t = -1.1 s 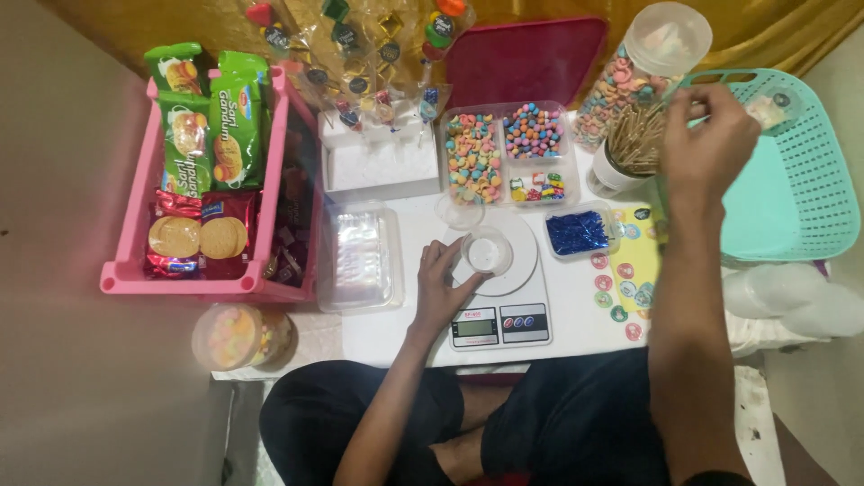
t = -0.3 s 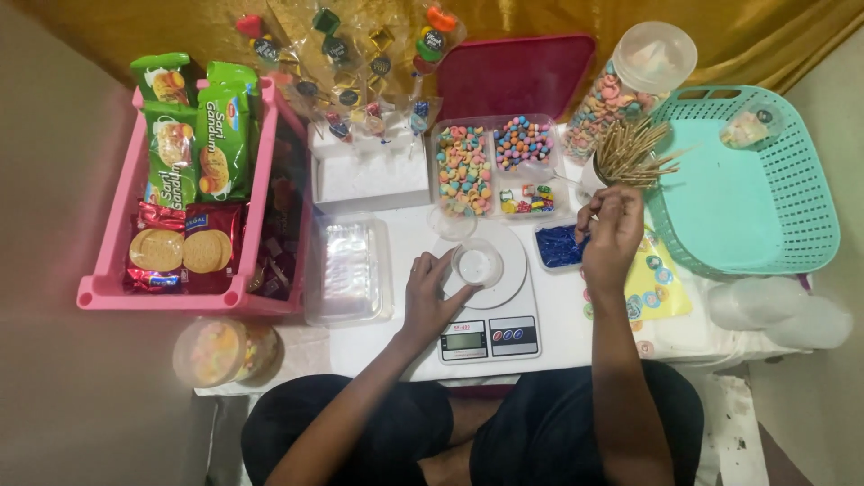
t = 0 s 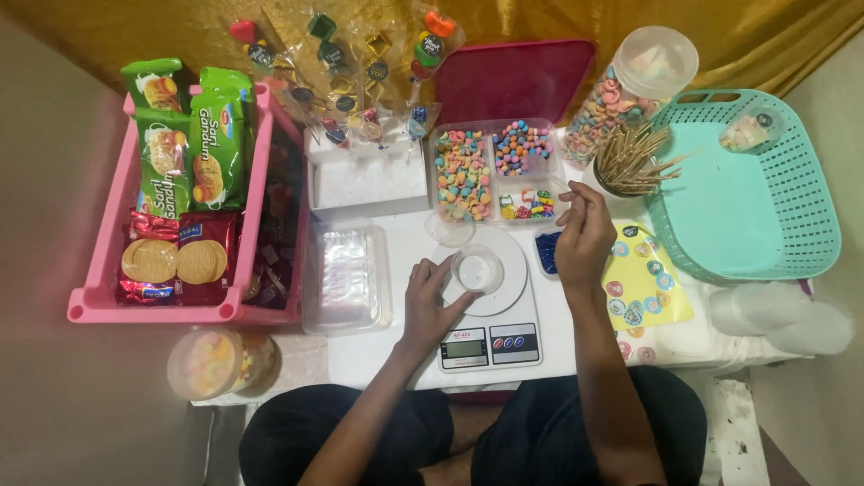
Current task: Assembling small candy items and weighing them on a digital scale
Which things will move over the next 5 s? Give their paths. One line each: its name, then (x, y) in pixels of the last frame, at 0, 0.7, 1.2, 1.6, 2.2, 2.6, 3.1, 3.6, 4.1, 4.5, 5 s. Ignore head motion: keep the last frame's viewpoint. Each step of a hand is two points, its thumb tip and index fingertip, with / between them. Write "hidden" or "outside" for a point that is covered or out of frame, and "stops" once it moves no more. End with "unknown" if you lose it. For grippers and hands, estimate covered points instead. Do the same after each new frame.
clear plastic spoon: (551, 185) (541, 177) (539, 177) (537, 176) (537, 174) (538, 173) (534, 171) (520, 207) (507, 247) (501, 256) (536, 175)
right hand: (583, 199)/(570, 186) (570, 199)/(559, 185) (570, 198)/(556, 184) (569, 196)/(557, 185) (568, 195)/(556, 181) (578, 194)/(565, 179) (588, 191)/(571, 178) (585, 195)/(563, 195) (554, 223)/(532, 228) (534, 248)/(518, 240) (585, 192)/(565, 182)

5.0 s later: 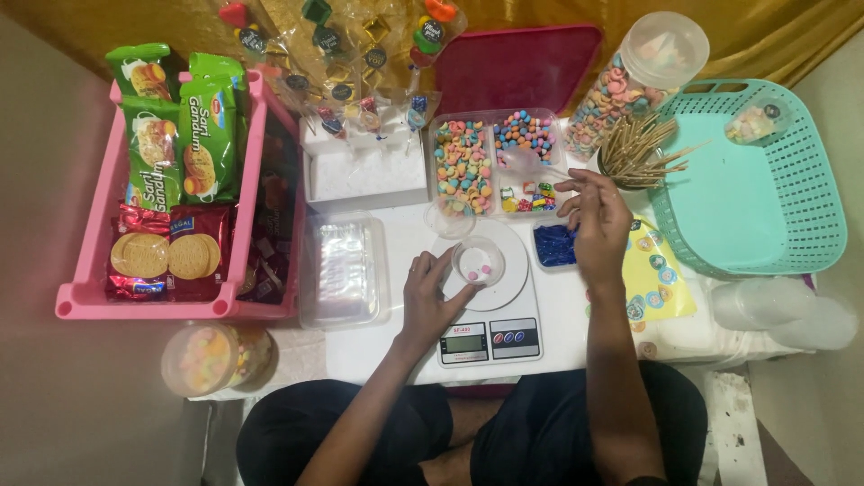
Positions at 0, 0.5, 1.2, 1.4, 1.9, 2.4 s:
clear plastic spoon: (540, 166) (523, 164) (532, 163) (532, 162) (529, 166) (513, 230)
small pale pink candy ball: hidden hidden hidden hidden (510, 161) (479, 253)
right hand: (590, 183)/(569, 173) (546, 189)/(534, 174) (563, 181)/(545, 169) (569, 179)/(552, 168) (584, 177)/(562, 166) (571, 214)/(550, 213)

